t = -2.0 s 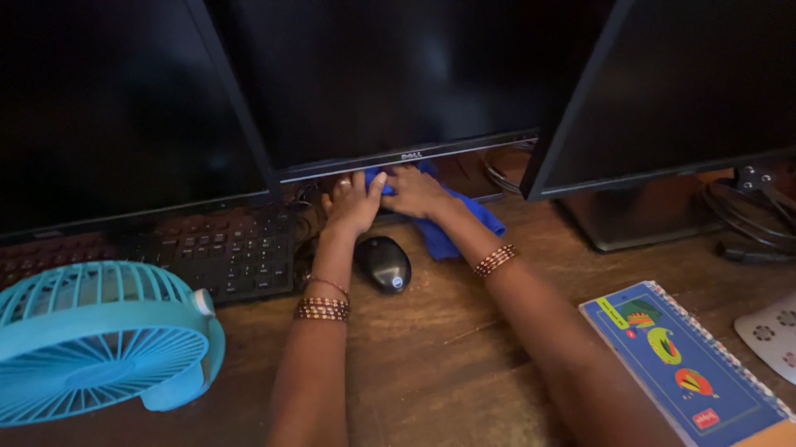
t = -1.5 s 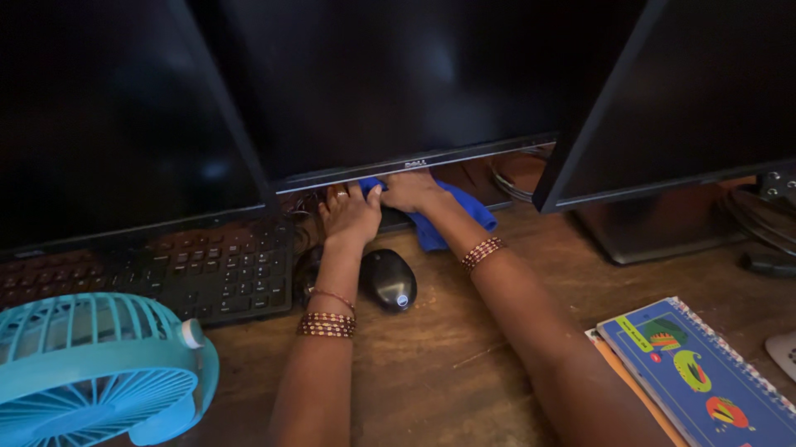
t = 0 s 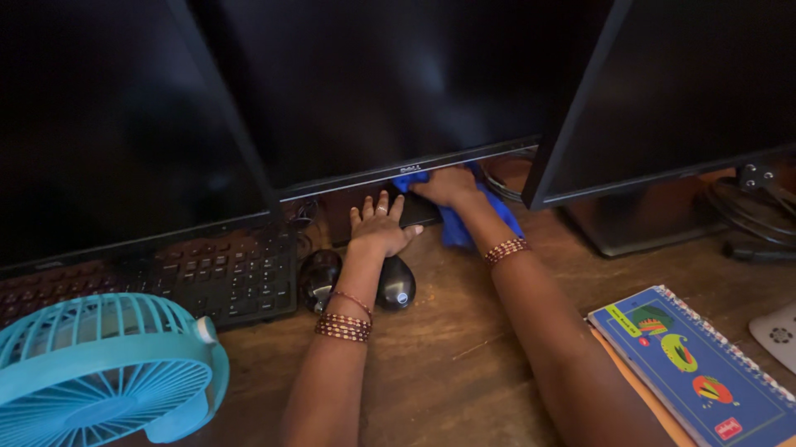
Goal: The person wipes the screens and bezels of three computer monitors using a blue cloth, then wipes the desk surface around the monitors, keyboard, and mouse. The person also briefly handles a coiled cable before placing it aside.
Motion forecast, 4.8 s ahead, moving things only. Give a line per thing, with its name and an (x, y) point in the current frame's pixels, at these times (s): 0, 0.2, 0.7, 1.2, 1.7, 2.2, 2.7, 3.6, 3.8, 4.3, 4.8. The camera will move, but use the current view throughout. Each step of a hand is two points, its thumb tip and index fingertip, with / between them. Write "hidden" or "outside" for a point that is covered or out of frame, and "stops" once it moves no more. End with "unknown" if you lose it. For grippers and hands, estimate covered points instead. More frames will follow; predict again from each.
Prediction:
blue cloth: (463, 216) (462, 215) (464, 238) (473, 225) (480, 210) (466, 205) (471, 202) (453, 229) (443, 229) (431, 217) (434, 232)
left hand: (422, 226)/(400, 194) (421, 226)/(400, 196) (420, 226)/(399, 201) (423, 219)/(391, 196) (427, 217)/(376, 193) (424, 216)/(375, 194) (423, 215)/(374, 194) (392, 209)/(371, 173) (387, 207)/(382, 177) (373, 206)/(361, 185) (385, 218)/(365, 185)
right hand: (411, 189)/(425, 161) (412, 191)/(426, 161) (416, 214)/(429, 192) (427, 195)/(439, 168) (429, 167)/(436, 155) (435, 150)/(450, 131) (426, 159)/(438, 143) (400, 211)/(399, 193) (388, 211)/(385, 190) (370, 204)/(363, 180) (380, 215)/(367, 190)

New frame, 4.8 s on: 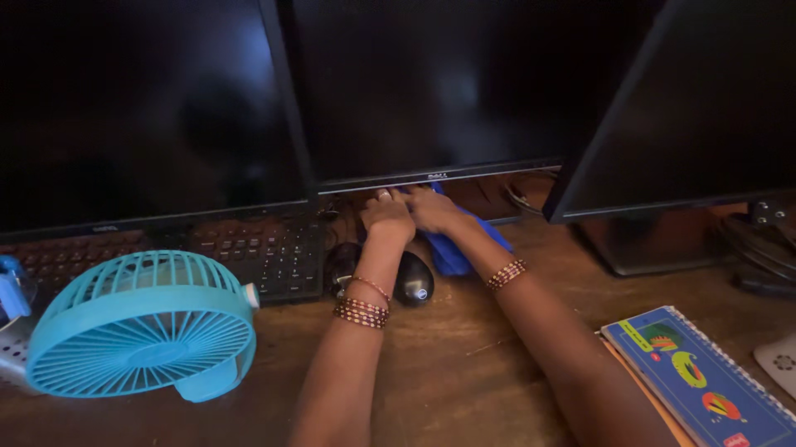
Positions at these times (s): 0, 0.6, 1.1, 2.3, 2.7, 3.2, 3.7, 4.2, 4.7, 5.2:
blue cloth: (450, 240) (454, 248) (480, 238) (467, 252) (539, 243) (558, 237) (518, 234) (454, 243) (500, 260) (505, 239)
left hand: (404, 221)/(388, 188) (401, 222)/(389, 205) (434, 229)/(423, 219) (403, 215)/(399, 213) (452, 233)/(448, 199) (416, 238)/(410, 227) (374, 224)/(372, 224) (370, 221)/(369, 218) (410, 242)/(409, 234) (444, 237)/(440, 239)
right hand: (400, 217)/(389, 193) (400, 230)/(394, 209) (443, 231)/(422, 216) (413, 240)/(403, 211) (479, 235)/(470, 205) (502, 198)/(501, 191) (455, 232)/(449, 206) (389, 242)/(389, 211) (463, 229)/(479, 205) (492, 196)/(503, 190)

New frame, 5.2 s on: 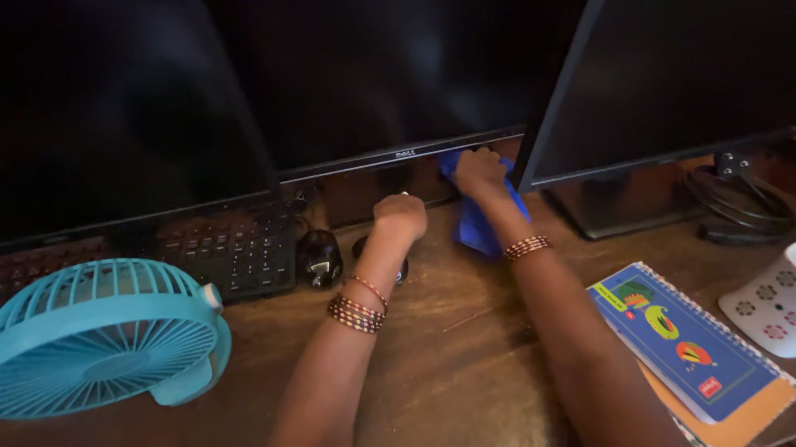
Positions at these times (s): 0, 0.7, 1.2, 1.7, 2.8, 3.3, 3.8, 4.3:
blue cloth: (475, 211) (471, 204) (479, 214) (478, 225) (395, 200) (401, 207) (397, 213) (441, 239)
left hand: (412, 215)/(409, 217) (415, 214)/(413, 217) (415, 219)/(414, 219) (397, 219)/(386, 214) (337, 202)/(314, 189) (338, 203)/(318, 192) (350, 214)/(335, 210) (378, 233)/(369, 220)
right hand: (459, 169)/(469, 162) (441, 153)/(454, 142) (455, 171)/(471, 165) (462, 185)/(480, 178) (310, 174)/(336, 137) (327, 182)/(340, 158) (346, 212)/(340, 186) (387, 227)/(378, 209)

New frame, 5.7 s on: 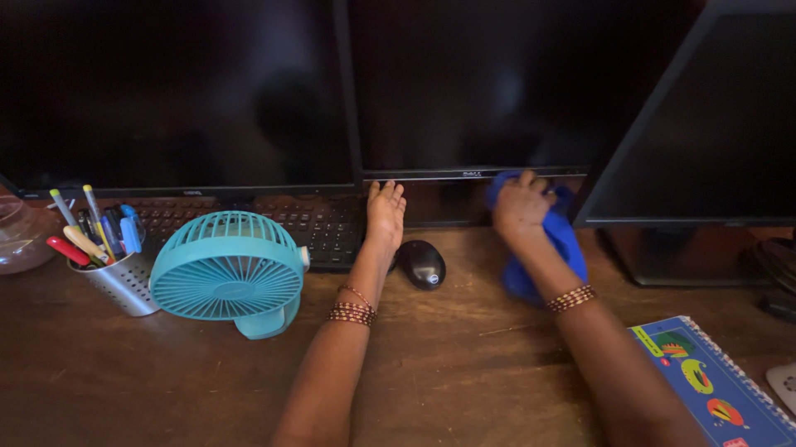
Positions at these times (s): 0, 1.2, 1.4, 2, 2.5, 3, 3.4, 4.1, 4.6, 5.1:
blue cloth: (545, 236) (410, 170) (380, 78) (385, 189) (399, 234) (384, 201) (391, 237) (396, 233) (466, 353) outside
left hand: (390, 185)/(377, 180) (350, 200)/(343, 198) (332, 192)/(342, 192) (322, 199)/(349, 188) (316, 200)/(343, 188) (318, 200)/(347, 190) (318, 200)/(347, 189) (329, 194)/(347, 182) (420, 394)/(417, 354) outside/(308, 442)
right hand: (506, 194)/(514, 184) (397, 124)/(411, 97) (372, 18)/outside (355, 149)/(363, 126) (369, 191)/(380, 158) (353, 155)/(364, 131) (360, 199)/(369, 180) (370, 186)/(386, 162) (415, 302)/(428, 255) outside

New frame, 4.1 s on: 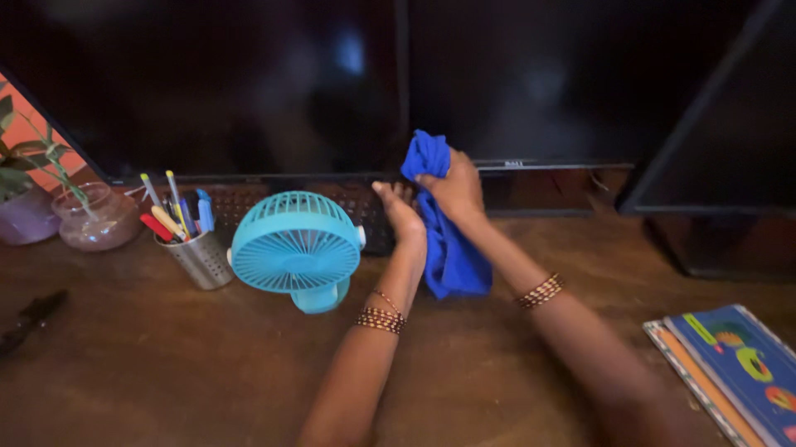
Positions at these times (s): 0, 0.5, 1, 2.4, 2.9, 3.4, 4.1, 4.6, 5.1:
blue cloth: (443, 221) (518, 326) outside outside outside (473, 421) (561, 400) (489, 319) (377, 363)
left hand: (377, 186)/(392, 176) (474, 364)/(469, 330) outside/(366, 409) outside/(358, 409) outside/(359, 411) outside/(338, 400) (262, 420)/(240, 362) (245, 412)/(250, 369) (252, 394)/(231, 347)
right hand: (420, 176)/(434, 153) (471, 278)/(481, 236) outside/(627, 429) outside/(694, 440) outside (396, 417)/(419, 345) (492, 377)/(501, 318) (445, 351)/(451, 308) unknown

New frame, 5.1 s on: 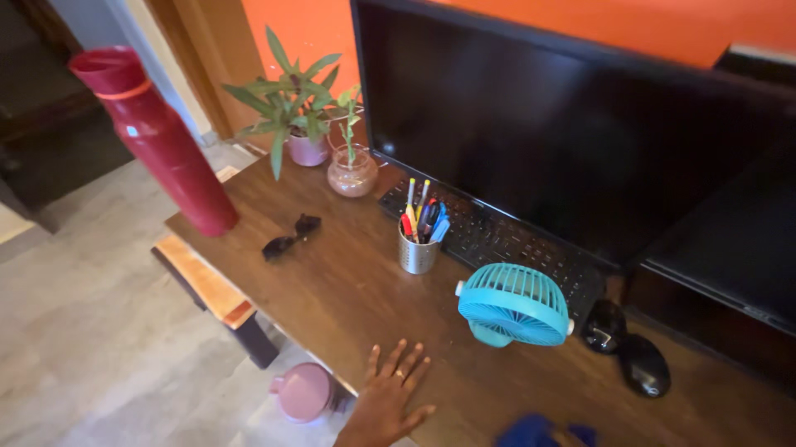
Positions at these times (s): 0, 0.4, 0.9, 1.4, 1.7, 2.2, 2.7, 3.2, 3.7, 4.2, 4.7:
blue cloth: outside (441, 422) (382, 330) (368, 275) (370, 317) (435, 426) (426, 370) (431, 330) outside outside outside
left hand: (428, 408)/(423, 360) (407, 388)/(383, 339) (349, 304)/(331, 270) (350, 301)/(324, 264) (344, 301)/(318, 267) (344, 304)/(330, 274) (345, 305)/(333, 281) (413, 328)/(412, 297) outside/(468, 412) outside outside

